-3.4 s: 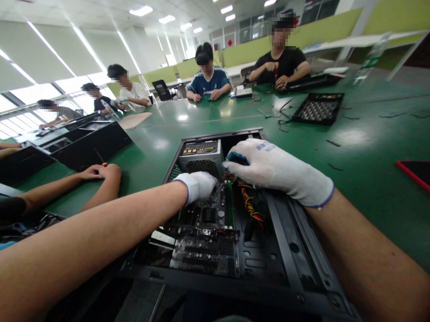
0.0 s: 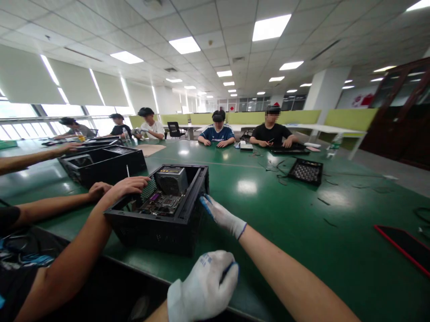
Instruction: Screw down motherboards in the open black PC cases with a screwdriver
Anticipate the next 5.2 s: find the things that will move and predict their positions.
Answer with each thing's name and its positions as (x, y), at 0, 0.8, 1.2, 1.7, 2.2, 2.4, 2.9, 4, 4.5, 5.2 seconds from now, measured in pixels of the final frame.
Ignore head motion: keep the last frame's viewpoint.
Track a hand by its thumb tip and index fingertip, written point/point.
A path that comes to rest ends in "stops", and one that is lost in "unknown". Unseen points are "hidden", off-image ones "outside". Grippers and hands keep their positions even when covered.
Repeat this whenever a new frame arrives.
left hand: (234, 267)/(235, 271) (253, 220)/(251, 226) (254, 223)/(251, 228) (253, 224)/(249, 229) stops

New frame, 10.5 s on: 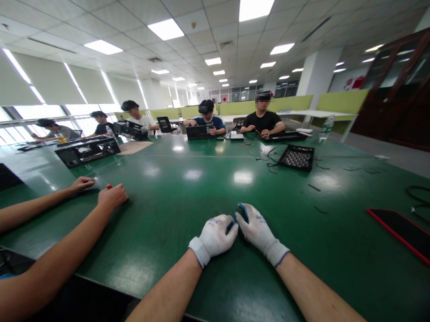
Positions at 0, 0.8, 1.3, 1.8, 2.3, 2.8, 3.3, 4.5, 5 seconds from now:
black PC case with slim expansion card: (198, 132) (198, 132) (198, 132) (198, 132) (198, 132) (197, 148) (199, 151) hidden hidden
left hand: (237, 224)/(233, 229) (237, 225)/(233, 229) (237, 224)/(233, 228) (237, 224)/(233, 228) (215, 199)/(218, 195) (196, 161)/(195, 154) (195, 159)/(192, 151) (204, 287)/(205, 271) outside
right hand: (237, 214)/(239, 205) (237, 214)/(239, 205) (237, 213)/(239, 205) (237, 213)/(239, 205) (238, 212)/(239, 205) (237, 213)/(239, 206) (237, 214)/(239, 206) (269, 235)/(255, 231) (279, 311)/(277, 317)

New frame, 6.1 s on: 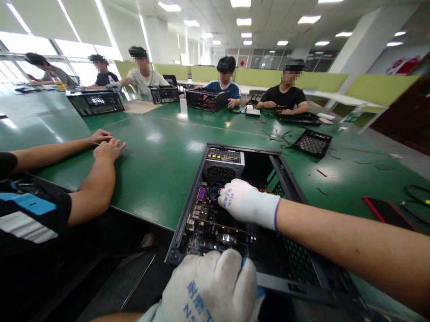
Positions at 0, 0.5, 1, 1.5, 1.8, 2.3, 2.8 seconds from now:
black PC case with slim expansion card: (245, 219) (245, 219) (249, 220) (256, 221) (250, 223) (247, 225) (243, 225)
round CPU fan with orange label: (216, 193) (252, 181) (252, 179) hidden hidden hidden hidden
left hand: (251, 282)/(244, 268) (254, 283)/(244, 268) (247, 287)/(244, 273) (235, 204)/(238, 197) (224, 202)/(230, 192) (222, 205)/(228, 193) (223, 203)/(224, 196)
right hand: (229, 205)/(227, 206) (262, 193)/(260, 193) (250, 182)/(255, 180) (254, 180)/(256, 176) (255, 179)/(256, 177) (256, 180)/(256, 177) (256, 183)/(258, 181)

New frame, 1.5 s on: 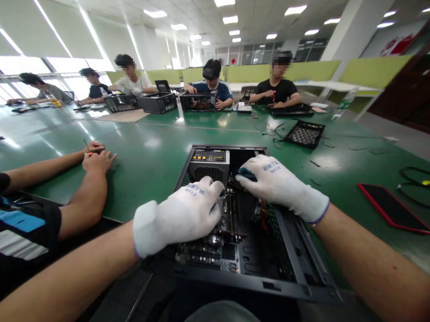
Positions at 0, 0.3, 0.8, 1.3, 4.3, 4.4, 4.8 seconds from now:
black PC case with slim expansion card: (239, 219) (232, 222) (228, 225) (226, 226) hidden (122, 178) (77, 159)
black PC case with blue motherboard: (198, 102) (198, 102) (198, 102) (198, 102) (198, 102) (198, 102) (190, 123)
left hand: (217, 204)/(221, 196) (213, 202)/(219, 191) (212, 205)/(219, 193) (213, 203)/(215, 196) (178, 204)/(179, 195) (188, 212)/(189, 206) (182, 208)/(184, 208)

